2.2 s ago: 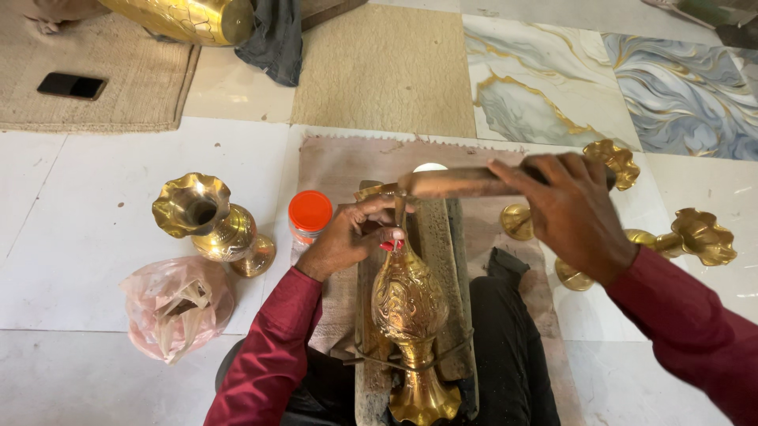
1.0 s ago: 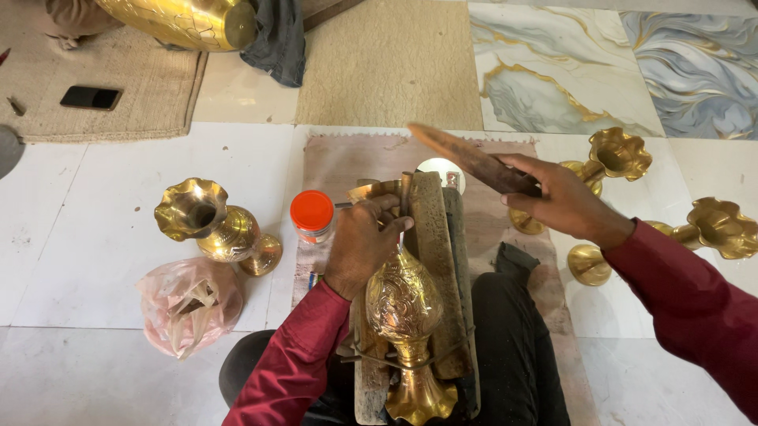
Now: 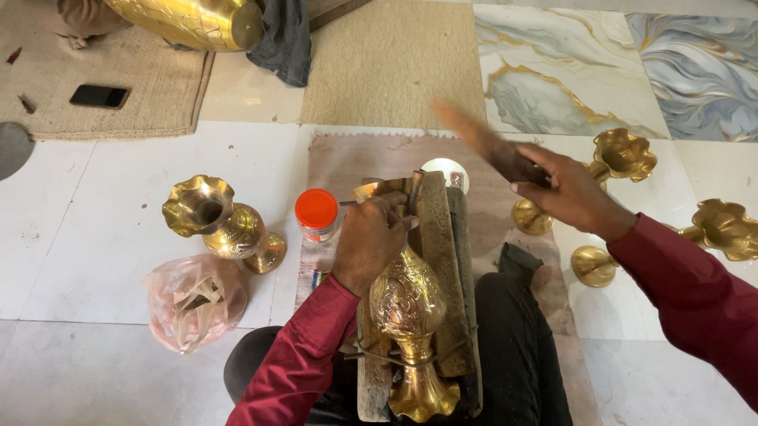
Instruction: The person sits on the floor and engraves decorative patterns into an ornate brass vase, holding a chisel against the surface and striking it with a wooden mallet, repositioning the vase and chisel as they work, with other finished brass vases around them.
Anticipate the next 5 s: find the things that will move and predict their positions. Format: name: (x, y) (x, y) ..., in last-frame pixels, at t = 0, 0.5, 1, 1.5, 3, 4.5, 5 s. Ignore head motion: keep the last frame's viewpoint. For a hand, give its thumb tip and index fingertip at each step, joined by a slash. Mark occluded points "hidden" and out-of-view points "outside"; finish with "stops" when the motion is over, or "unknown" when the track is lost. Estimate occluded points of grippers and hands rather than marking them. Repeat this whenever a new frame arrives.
wooden mallet stick: (500, 154) (499, 169) (497, 164) (504, 160) (506, 165) (516, 160) (519, 160)
left hand: (415, 223)/(404, 199) (414, 222)/(406, 203) (418, 221)/(410, 201) (420, 221)/(415, 206) (425, 225)/(417, 202) (428, 227)/(430, 209) (427, 228)/(431, 209)
right hand: (509, 185)/(504, 140) (507, 197)/(498, 155) (508, 198)/(504, 151) (517, 194)/(507, 152) (528, 199)/(515, 154) (531, 201)/(524, 151) (535, 197)/(532, 146)

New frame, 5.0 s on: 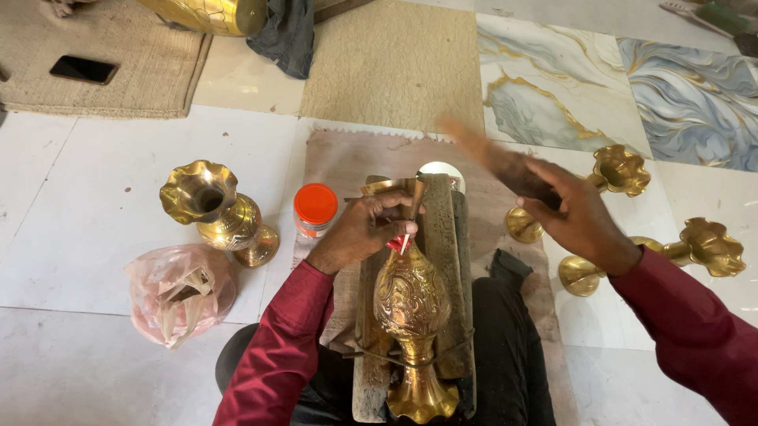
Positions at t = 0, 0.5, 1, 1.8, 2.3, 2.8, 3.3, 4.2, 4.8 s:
wooden mallet stick: (509, 167) (513, 158) (504, 172) (498, 175) (499, 177) (498, 177) (495, 179) (469, 286) (435, 270)
small metal chisel: (412, 214) (411, 216) (412, 216) (414, 218) (410, 219) (411, 220) (408, 222) (326, 270) (331, 244)
left hand: (416, 228)/(421, 210) (410, 228)/(419, 205) (412, 229)/(421, 202) (414, 230)/(424, 210) (412, 232)/(422, 215) (413, 232)/(423, 211) (413, 233)/(424, 216) (333, 274)/(331, 264) (338, 243)/(334, 232)
right hand: (523, 204)/(523, 154) (525, 202)/(526, 152) (520, 203)/(500, 158) (531, 195)/(498, 156) (528, 199)/(498, 159) (529, 199)/(498, 157) (526, 202)/(492, 162) (445, 328)/(452, 302) (406, 317)/(439, 298)

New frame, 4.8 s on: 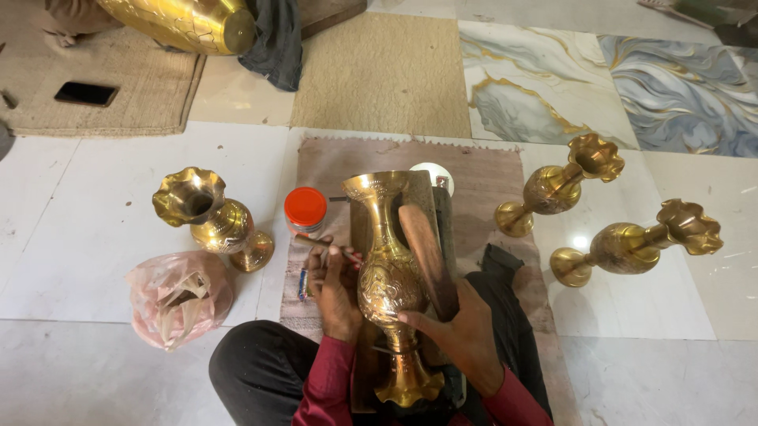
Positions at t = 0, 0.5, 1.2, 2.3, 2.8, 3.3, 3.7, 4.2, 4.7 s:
engraved brass vase: (392, 290) (390, 292) (388, 293) (379, 293) (381, 311) (407, 305) stops
wooden mallet stick: (430, 266) (431, 264) (415, 250) (404, 247) (420, 284) (476, 286) (487, 252) (464, 240) (430, 213)
small metal chisel: (327, 246) (331, 244) (327, 242) (372, 400) (345, 371) (319, 342) (353, 278) (367, 260) (367, 260)
left hand: (333, 245)/(329, 234) (338, 245)/(335, 234) (330, 237)/(328, 227) (397, 398)/(377, 373) outside/(383, 425) (334, 350)/(331, 336) (358, 277)/(358, 273) (376, 274)/(360, 249) (376, 271)/(361, 245)
right hand: (403, 314)/(436, 294) (415, 304)/(423, 295) (397, 304)/(421, 274) (383, 309)/(401, 266) (404, 332)/(412, 315) (471, 305)/(468, 289) (484, 293)/(495, 243) (476, 275)/(477, 227) (468, 238)/(449, 201)

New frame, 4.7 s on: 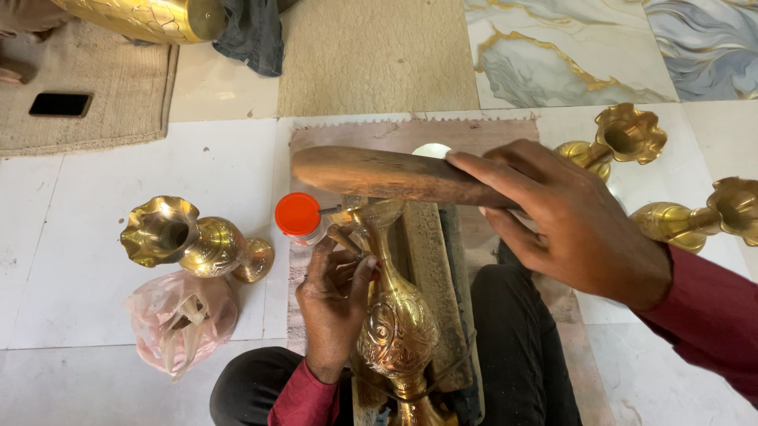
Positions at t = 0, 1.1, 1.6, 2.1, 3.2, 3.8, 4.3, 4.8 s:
wooden mallet stick: (432, 181) (465, 170) (506, 181) (502, 172) (430, 140) (476, 169) (453, 158) (424, 148)
small metal chisel: (355, 250) (380, 234) (402, 223) (405, 225) (382, 228) (380, 233) (371, 228) (374, 224)
left hand: (369, 262)/(346, 230) (386, 247)/(372, 212) (401, 244)/(404, 206) (402, 241)/(407, 204) (391, 242)/(375, 218) (392, 248)/(373, 224) (383, 243)/(363, 215) (388, 241)/(369, 211)
right hand: (491, 213)/(460, 160) (514, 198)/(472, 144) (541, 229)/(508, 177) (523, 218)/(517, 156) (507, 179)/(438, 129) (523, 179)/(454, 156) (503, 173)/(449, 137) (466, 164)/(402, 137)

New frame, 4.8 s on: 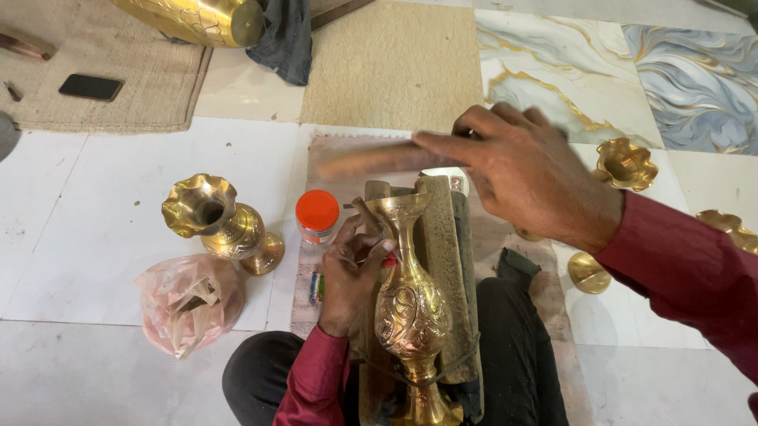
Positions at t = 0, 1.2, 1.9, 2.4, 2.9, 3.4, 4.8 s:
wooden mallet stick: (436, 153) (501, 190) (471, 180) (455, 167) (425, 149) (406, 151) (422, 149)
small metal chisel: (375, 227) (407, 233) (400, 231) (387, 232) (379, 234) stops
left hand: (388, 244)/(372, 215) (404, 251)/(413, 240) (403, 248)/(399, 217) (396, 244)/(385, 216) (391, 246)/(377, 225) (388, 248)/(370, 232) (389, 241)/(373, 215)
right hand: (473, 172)/(417, 140) (543, 221)/(517, 171) (516, 206)/(467, 164) (482, 183)/(427, 158) (451, 167)/(394, 144) (448, 167)/(390, 149) (439, 162)/(387, 152)

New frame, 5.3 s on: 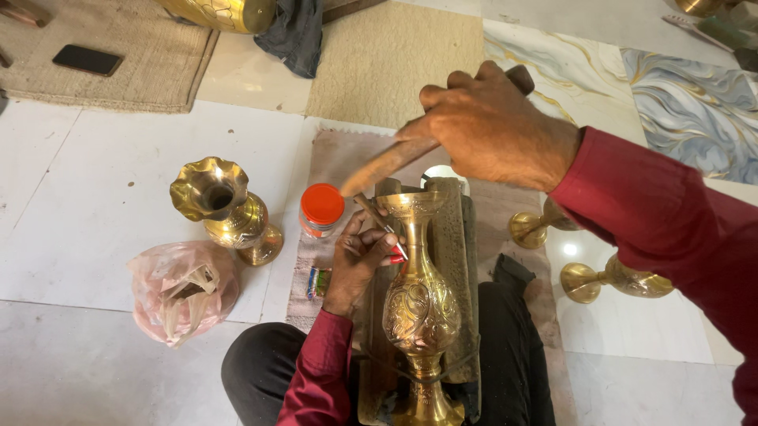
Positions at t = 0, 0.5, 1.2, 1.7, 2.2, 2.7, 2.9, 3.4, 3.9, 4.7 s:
wooden mallet stick: (436, 134) (428, 137) (445, 148) (445, 148) (395, 136) (393, 141) (393, 141) (401, 134) (481, 159) (530, 204)
small metal chisel: (381, 226) (390, 220) (395, 224) (391, 226) (386, 233) (384, 236) (384, 236) (381, 238) (400, 224) (423, 238)
left hand: (398, 232)/(388, 205) (405, 237)/(405, 211) (409, 239)/(411, 215) (408, 236)/(406, 211) (400, 238)/(390, 219) (399, 241)/(386, 224) (398, 240)/(385, 226) (394, 246)/(379, 235) (410, 242)/(411, 226) (421, 259)/(432, 248)
right hand: (457, 142)/(402, 137) (463, 159)/(412, 131) (486, 172)/(431, 132) (466, 170)/(413, 141) (412, 144)/(369, 140) (388, 159)/(387, 154) (393, 164)/(387, 157) (395, 160)/(392, 152) (505, 190)/(477, 136) (563, 234)/(534, 188)

